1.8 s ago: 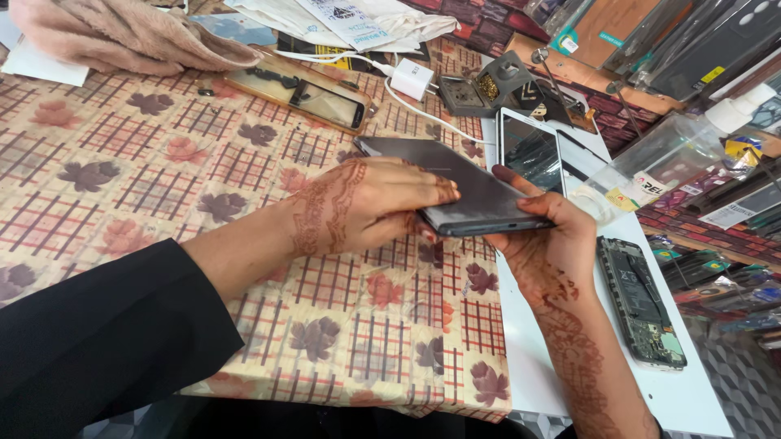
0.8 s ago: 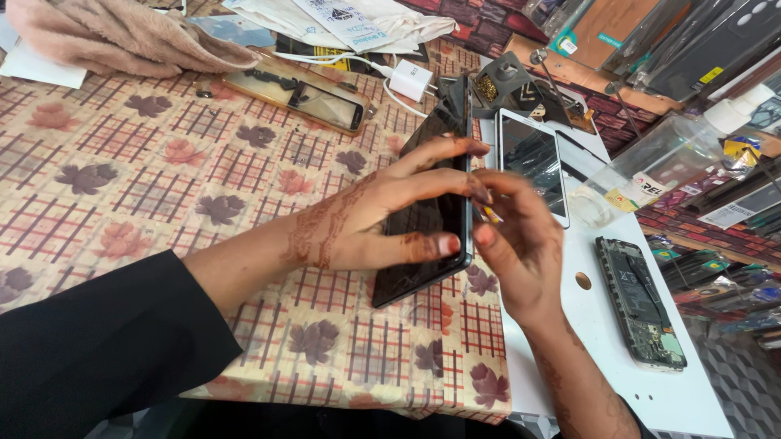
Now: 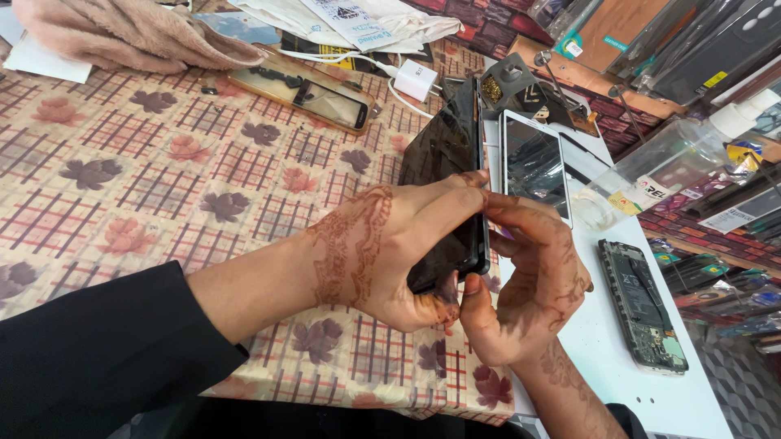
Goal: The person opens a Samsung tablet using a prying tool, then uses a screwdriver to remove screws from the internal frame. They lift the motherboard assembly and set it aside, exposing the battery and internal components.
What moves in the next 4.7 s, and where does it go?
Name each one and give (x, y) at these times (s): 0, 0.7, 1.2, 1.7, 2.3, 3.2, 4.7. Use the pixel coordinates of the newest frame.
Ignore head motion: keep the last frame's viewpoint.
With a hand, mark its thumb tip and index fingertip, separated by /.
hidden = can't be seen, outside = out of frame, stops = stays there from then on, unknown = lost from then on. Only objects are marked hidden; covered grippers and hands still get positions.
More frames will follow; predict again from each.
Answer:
Samsung tablet body: (447, 183) (446, 188) (422, 187) (422, 190) (428, 188) (387, 185) (406, 208)
grey tablet back cover: (483, 177) (478, 176) (446, 168) (460, 171) (463, 169) (410, 161) (410, 202)
left hand: (450, 293)/(478, 194) (444, 264)/(458, 194) (425, 202)/(429, 168) (434, 244)/(452, 159) (444, 231)/(451, 160) (393, 158)/(387, 134) (382, 194)/(366, 197)
right hand: (468, 268)/(503, 211) (464, 265)/(485, 221) (404, 275)/(458, 187) (420, 279)/(465, 158) (435, 278)/(478, 151) (408, 279)/(423, 180) (398, 117)/(417, 122)

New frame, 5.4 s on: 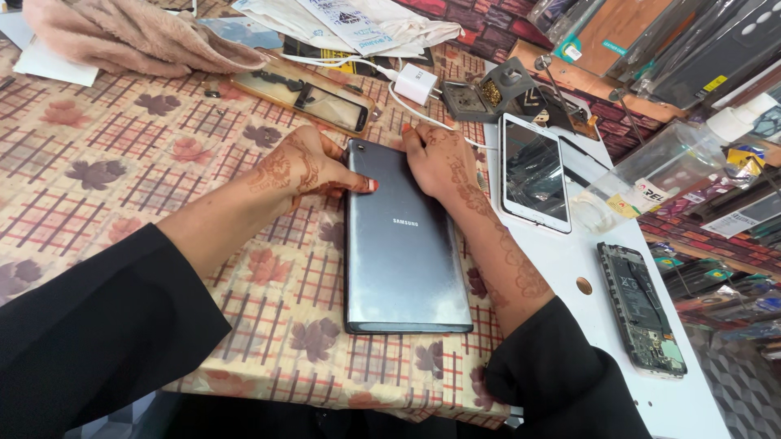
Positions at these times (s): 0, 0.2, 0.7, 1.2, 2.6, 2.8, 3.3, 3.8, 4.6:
Samsung tablet body: (405, 239) (405, 239) (402, 243) (403, 249) (401, 250) (403, 250) (403, 261) stops
grey tablet back cover: (404, 234) (405, 235) (404, 237) (406, 243) (404, 243) (405, 241) (416, 204) (376, 179) (209, 173)
left hand: (372, 188)/(359, 177) (374, 192)/(367, 173) (368, 177)/(358, 163) (361, 165)/(358, 167) (370, 174)/(359, 175) (369, 170)/(357, 171) (345, 150)/(352, 139) (384, 134)/(389, 178) (252, 106)/(264, 56)
right hand: (409, 129)/(411, 143) (408, 130)/(410, 145) (404, 128)/(412, 151) (404, 133)/(420, 154) (407, 135)/(425, 161) (412, 130)/(435, 165) (480, 87)/(431, 91) (438, 85)/(425, 87) (462, 212)/(468, 177)

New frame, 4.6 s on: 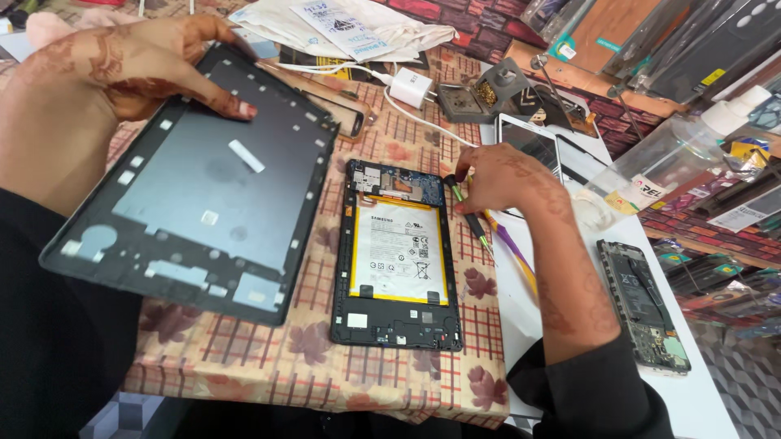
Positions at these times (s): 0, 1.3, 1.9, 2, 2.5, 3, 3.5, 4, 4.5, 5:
grey tablet back cover: (205, 183) (148, 213) (179, 185) (168, 180) (172, 179) (175, 181) (258, 225) (270, 225) (270, 231) (273, 233)
green and black screwdriver: (469, 211) (380, 155) (316, 162) (303, 167) (308, 168) (293, 161) (315, 151) (323, 160) (367, 122) (474, 112)
left hand: (245, 116)/(256, 68) (192, 93)/(201, 77) (192, 91)/(200, 76) (190, 90)/(198, 73) (186, 90)/(193, 74) (181, 93)/(188, 77) (262, 132)/(262, 117) (282, 139)/(274, 118) (306, 167)/(303, 146) (330, 165)/(335, 157)
right hand: (458, 214)/(463, 180) (362, 176)/(368, 162) (337, 159)/(302, 156) (318, 169)/(284, 161) (319, 149)/(311, 165) (317, 166)/(303, 149) (338, 166)/(311, 140) (355, 171)/(317, 154) (362, 127)/(350, 127) (445, 100)/(441, 109)

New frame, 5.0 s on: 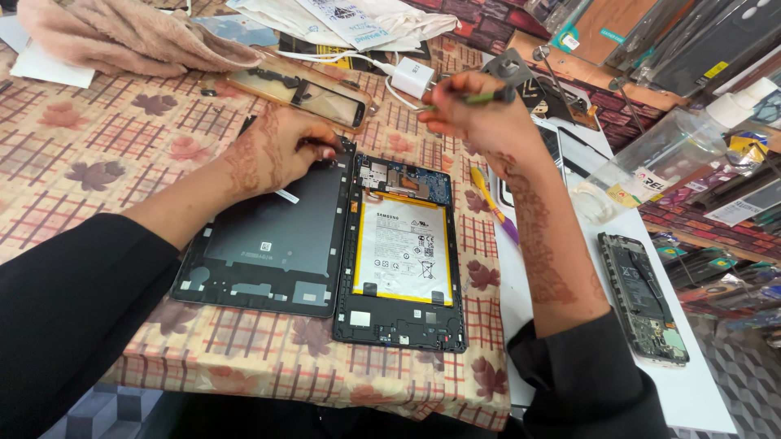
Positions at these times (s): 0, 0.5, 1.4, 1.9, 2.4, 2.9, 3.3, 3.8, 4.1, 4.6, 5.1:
Samsung tablet body: (402, 251) (402, 251) (405, 252) (403, 258) (404, 264) (400, 265) stops
green and black screwdriver: (473, 100) (502, 140) (490, 136) (480, 141) (484, 144) (482, 142) (482, 143) (485, 143) (485, 144) (415, 223) (424, 246)
left hand: (328, 154)/(333, 146) (324, 158)/(324, 127) (374, 230)/(367, 166) (369, 233)/(374, 166) (371, 237)/(378, 166) (337, 214)/(372, 157) (341, 213)/(367, 162) stops
right hand: (445, 87)/(440, 97) (490, 152)/(523, 106) (475, 153)/(523, 99) (463, 157)/(510, 100) (481, 162)/(512, 107) (471, 159)/(514, 104) (471, 155)/(515, 98) (480, 159)/(529, 92) (476, 161)/(514, 99) (460, 186)/(447, 143) (435, 243)/(405, 236)

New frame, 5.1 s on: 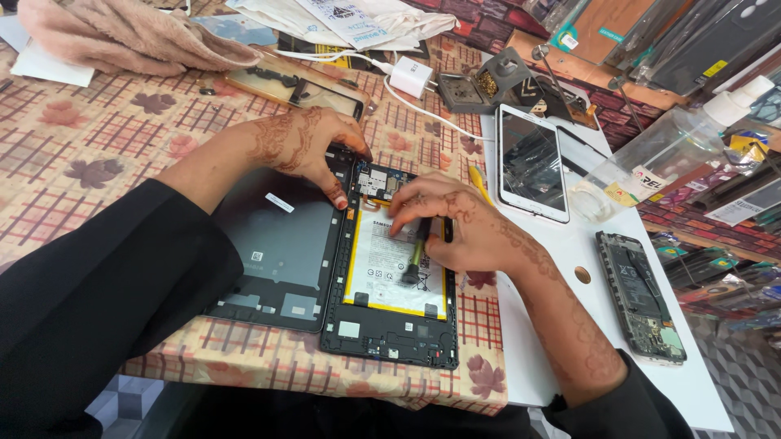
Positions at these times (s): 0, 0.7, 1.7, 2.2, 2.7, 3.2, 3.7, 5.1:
green and black screwdriver: (420, 241) (480, 138) (481, 137) (480, 138) (484, 139) (455, 144) (455, 144) (448, 141)
left hand: (337, 209)/(363, 159) (336, 207)/(361, 159) (335, 207)/(360, 159) (348, 212)/(367, 155) (380, 188)/(385, 156) (388, 191)/(399, 177) (319, 168)/(323, 154) (304, 151)/(321, 142)
right hand: (431, 238)/(401, 232) (480, 146)/(513, 98) (471, 153)/(516, 94) (480, 152)/(515, 91) (483, 149)/(527, 95) (451, 154)/(510, 114) (450, 155)/(499, 109) (442, 148)/(484, 104)

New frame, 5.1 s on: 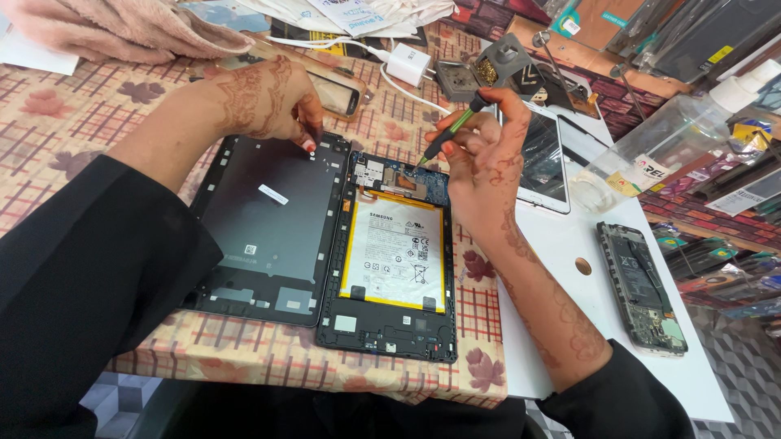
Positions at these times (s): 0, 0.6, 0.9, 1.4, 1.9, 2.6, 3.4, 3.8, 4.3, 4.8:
green and black screwdriver: (448, 132) (447, 130) (444, 128) (446, 128) (445, 130) (446, 128) (434, 120) (438, 120) stops
left hand: (301, 142)/(317, 134) (362, 194)/(369, 146) (371, 214)/(385, 158) (366, 217)/(384, 162) (363, 218)/(382, 168) stops
right hand: (442, 139)/(485, 94) (436, 147)/(482, 94) (436, 147)/(485, 84) (434, 143)/(487, 84) (432, 146)/(486, 85) (428, 149)/(482, 93) (417, 137)/(457, 67) (439, 134)/(470, 68) (436, 133)/(483, 73) (432, 135)/(473, 76)

